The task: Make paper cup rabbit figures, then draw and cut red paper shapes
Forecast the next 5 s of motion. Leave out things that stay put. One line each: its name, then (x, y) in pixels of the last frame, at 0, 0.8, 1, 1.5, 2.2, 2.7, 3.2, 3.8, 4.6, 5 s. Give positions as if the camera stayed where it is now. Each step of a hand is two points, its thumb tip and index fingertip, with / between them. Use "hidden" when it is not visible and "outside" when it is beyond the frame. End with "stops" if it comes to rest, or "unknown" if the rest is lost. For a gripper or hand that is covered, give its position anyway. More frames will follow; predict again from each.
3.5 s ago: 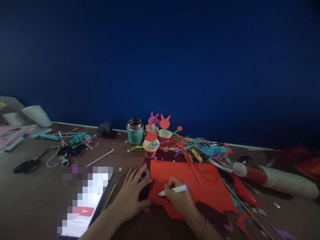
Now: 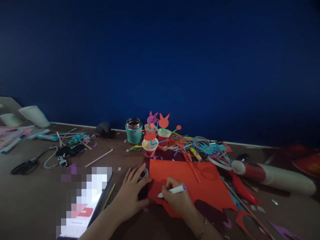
white marker with purple end: (172, 191) (173, 189) (178, 181) (175, 189) (174, 190) (180, 181) (176, 187) (174, 190) (173, 189) (178, 182)
right hand: (163, 188)/(169, 192) (164, 182)/(171, 189) (170, 172)/(175, 184) (163, 184)/(170, 188) (165, 187)/(171, 191) (169, 174)/(173, 181) (165, 180)/(171, 185) (163, 186)/(169, 191) (163, 185)/(169, 190) (167, 173)/(174, 181)

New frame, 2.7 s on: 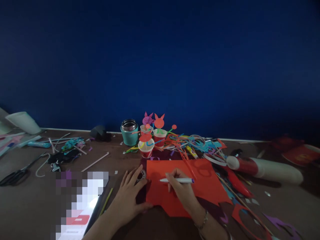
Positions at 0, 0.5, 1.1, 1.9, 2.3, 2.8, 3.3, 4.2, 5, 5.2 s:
white marker with purple end: (177, 181) (174, 186) (172, 190) (172, 189) (175, 181) (173, 185) (172, 185) (173, 186) (172, 185) (175, 182)
right hand: (167, 173)/(171, 180) (163, 180)/(169, 185) (161, 186)/(168, 191) (162, 185)/(167, 190) (165, 173)/(172, 181) (163, 181)/(169, 186) (163, 182)/(169, 186) (164, 182)/(169, 187) (163, 182)/(169, 186) (164, 176)/(171, 183)

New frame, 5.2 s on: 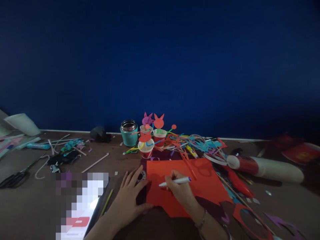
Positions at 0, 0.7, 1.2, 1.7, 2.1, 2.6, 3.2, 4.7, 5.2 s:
white marker with purple end: (175, 182) (168, 188) (167, 189) (167, 188) (167, 189) (167, 189) (172, 181) (176, 183) (176, 185)
right hand: (165, 176)/(171, 183) (157, 184)/(163, 189) (157, 185)/(163, 190) (158, 185)/(163, 190) (158, 185)/(163, 190) (158, 185)/(163, 190) (162, 174)/(167, 183) (168, 179)/(175, 184) (168, 183)/(175, 186)

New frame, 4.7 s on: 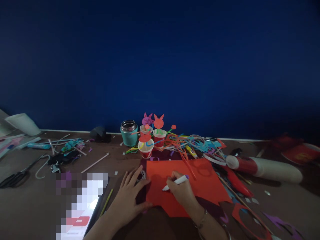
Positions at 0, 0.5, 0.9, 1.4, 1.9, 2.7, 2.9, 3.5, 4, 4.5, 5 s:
white marker with purple end: (175, 183) (175, 185) (177, 180) (183, 173) (189, 171) (188, 176) (187, 176) (180, 188) (177, 192) (176, 194) (174, 190)
small clear tape roll: (141, 176) (141, 176) (141, 176) (141, 176) (138, 177) (167, 199) stops
left hand: (151, 204)/(150, 181) (150, 205)/(150, 181) (150, 203)/(150, 176) (142, 187)/(149, 178) (140, 177)/(138, 164) (169, 209)/(164, 186) (167, 208)/(165, 190) (165, 210)/(167, 191) (166, 210)/(168, 191) (166, 211)/(168, 192) (166, 209)/(167, 190)
right hand: (167, 179)/(175, 184) (168, 183)/(175, 186) (169, 176)/(175, 180) (175, 164)/(179, 175) (181, 165)/(185, 174) (180, 169)/(183, 177) (177, 171)/(181, 177) (171, 189)/(175, 190) (168, 190)/(175, 197) (167, 192)/(173, 198) (168, 190)/(172, 196)

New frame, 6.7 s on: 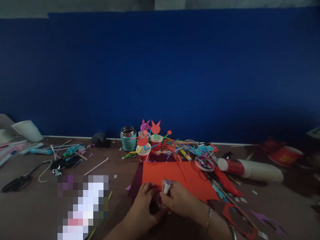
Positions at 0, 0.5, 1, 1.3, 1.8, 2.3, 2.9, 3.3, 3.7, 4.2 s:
white marker with purple end: (166, 189) (167, 198) (182, 179) (181, 181) (181, 181) (184, 194) (182, 202) (179, 197) (169, 189) (178, 203)
small clear tape roll: (160, 201) (159, 201) (163, 200) (169, 203) (170, 203) (171, 202) (170, 202) (169, 202) (169, 205) hidden
left hand: (163, 210)/(164, 193) (161, 208)/(164, 194) (162, 213)/(164, 193) (170, 217)/(168, 195) (169, 215)/(167, 194) (173, 213)/(170, 196) (172, 212)/(169, 199) (173, 213)/(169, 199) (171, 214)/(170, 198) (171, 213)/(170, 200)
right hand: (163, 193)/(164, 196) (161, 198)/(162, 203) (177, 174)/(174, 179) (174, 177)/(172, 181) (177, 176)/(174, 181) (177, 190)/(180, 198) (175, 199)/(176, 205) (173, 195)/(175, 202) (170, 193)/(169, 196) (172, 202)/(172, 207)

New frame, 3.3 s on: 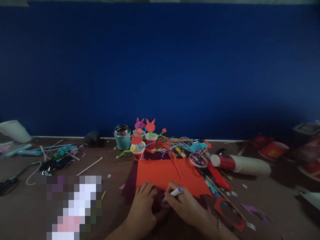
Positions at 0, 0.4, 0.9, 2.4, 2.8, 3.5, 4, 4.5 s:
white marker with purple end: (173, 194) (163, 186) (172, 200) (172, 195) (177, 175) (178, 181) (179, 189) (177, 192)
small clear tape roll: (163, 199) (163, 202) hidden hidden (160, 193) (147, 182) (152, 186) (151, 185)
left hand: (167, 210)/(163, 196) (165, 211)/(164, 195) (165, 210)/(164, 197) (166, 208)/(164, 194) (160, 200)/(158, 186) (150, 187)/(147, 178) (154, 193)/(153, 182) (153, 189)/(152, 180)
right hand: (166, 192)/(169, 198) (164, 190)/(163, 193) (166, 199)/(166, 204) (167, 194)/(168, 200) (174, 169)/(172, 175) (171, 177)/(171, 181) (167, 184)/(174, 190) (167, 187)/(173, 193)

